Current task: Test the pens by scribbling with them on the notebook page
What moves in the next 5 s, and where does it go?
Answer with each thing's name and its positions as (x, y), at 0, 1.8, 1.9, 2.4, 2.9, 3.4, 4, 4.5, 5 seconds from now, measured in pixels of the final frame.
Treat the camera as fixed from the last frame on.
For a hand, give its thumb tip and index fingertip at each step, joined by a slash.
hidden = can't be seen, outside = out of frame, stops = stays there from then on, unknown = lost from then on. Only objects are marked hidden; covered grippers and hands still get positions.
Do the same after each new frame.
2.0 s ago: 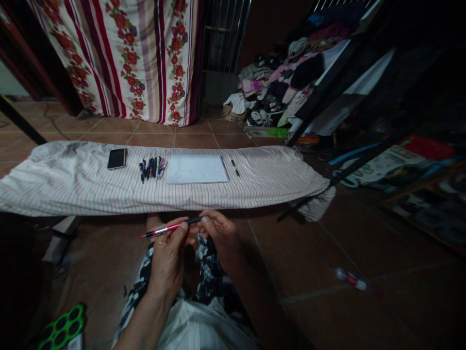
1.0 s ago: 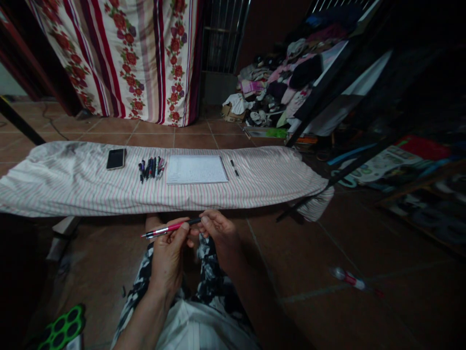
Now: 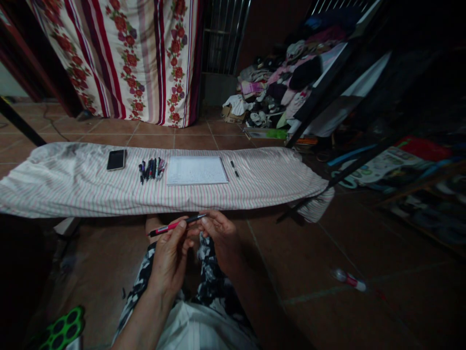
red and black pen: (178, 225) (213, 210) (222, 205) (250, 189) (242, 184) (235, 179) (229, 182) (228, 182) (233, 180)
left hand: (189, 222)/(188, 219) (198, 216)/(197, 203) (197, 211)/(200, 203) (206, 200)/(212, 196) (215, 191)/(220, 186) (213, 192)/(217, 189) stops
right hand: (202, 219)/(200, 215) (207, 208)/(202, 202) (212, 202)/(209, 199) (235, 184)/(235, 186) unknown

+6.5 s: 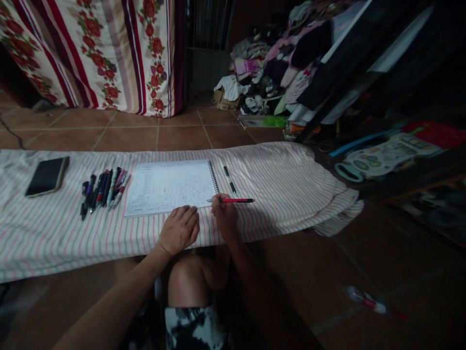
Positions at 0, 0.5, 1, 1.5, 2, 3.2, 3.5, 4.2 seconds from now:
red and black pen: (232, 200) (238, 193) (243, 186) (247, 179) (240, 176) (233, 179) stops

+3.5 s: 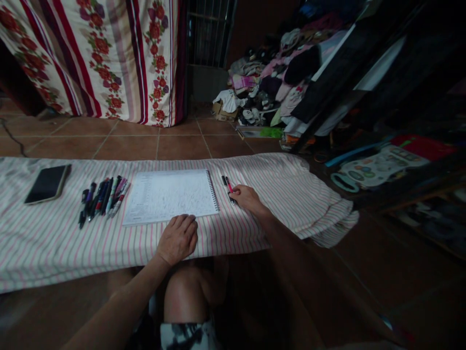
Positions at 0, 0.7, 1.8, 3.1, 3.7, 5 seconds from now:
blue pen with red and silver accents: (100, 198) (100, 198) (100, 198) (100, 198) (95, 200) (81, 222)
left hand: (195, 232)/(199, 226) (195, 231)/(199, 226) (194, 232)/(198, 227) (114, 219)/(119, 212) (101, 219)/(104, 211) (69, 219)/(73, 216)
right hand: (231, 194)/(232, 194) (235, 193)/(232, 191) (230, 191)/(230, 192) (193, 215)/(186, 214) stops

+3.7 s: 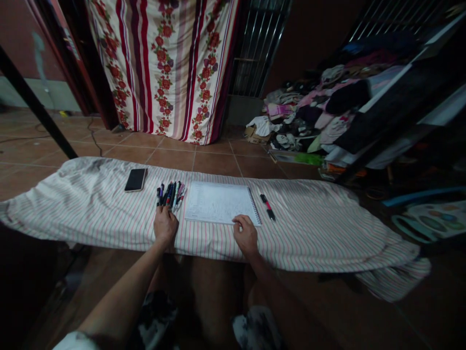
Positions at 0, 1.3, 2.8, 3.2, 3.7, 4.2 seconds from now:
blue pen with red and silver accents: (168, 197) (161, 211) (172, 213) (211, 235) (229, 240) (235, 216)
left hand: (170, 212)/(171, 206) (155, 207)/(156, 205) (155, 205)/(158, 204) (206, 213)/(207, 213) (232, 214)/(229, 214) (236, 225)/(232, 219)
right hand: (239, 225)/(233, 223) (241, 224)/(234, 223) (237, 222)/(233, 214) (237, 225)/(231, 224) (227, 228)/(226, 231) (236, 214)/(233, 216)

